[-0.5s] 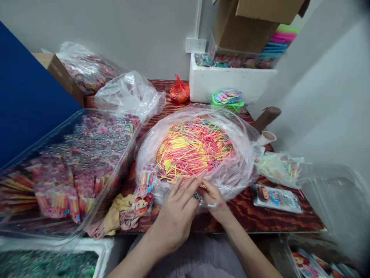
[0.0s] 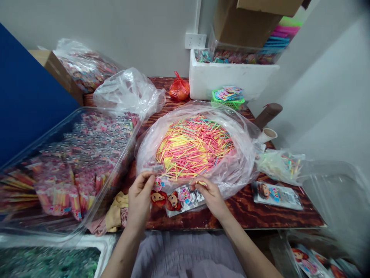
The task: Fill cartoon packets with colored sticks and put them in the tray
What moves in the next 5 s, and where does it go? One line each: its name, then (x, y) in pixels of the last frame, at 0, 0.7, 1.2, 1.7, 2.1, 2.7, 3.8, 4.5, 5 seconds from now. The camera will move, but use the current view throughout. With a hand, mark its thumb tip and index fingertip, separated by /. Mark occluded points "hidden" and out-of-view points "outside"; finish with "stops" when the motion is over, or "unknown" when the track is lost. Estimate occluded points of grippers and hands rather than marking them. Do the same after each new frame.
cartoon packet: (160, 191) (167, 196) (167, 200) (168, 199) (170, 196) (161, 214) (160, 212) (161, 208) (155, 207)
small bunch of colored sticks: (202, 184) (196, 184) (196, 186) (196, 185) (192, 186) (174, 205) (170, 176) (165, 184) (157, 202)
left hand: (155, 177)/(154, 175) (166, 182)/(166, 181) (165, 179)/(166, 184) (166, 182)/(166, 186) (165, 184)/(165, 190) (162, 188)/(162, 199) (162, 192)/(164, 199) (164, 193)/(169, 195) (158, 193)/(161, 186)
right hand: (195, 184)/(192, 187) (191, 185)/(187, 187) (190, 186)/(187, 188) (189, 186)/(187, 188) (186, 189)/(184, 191) (169, 207)/(168, 214) (171, 169)/(169, 171) (162, 182)/(159, 182) (160, 190)/(156, 194)

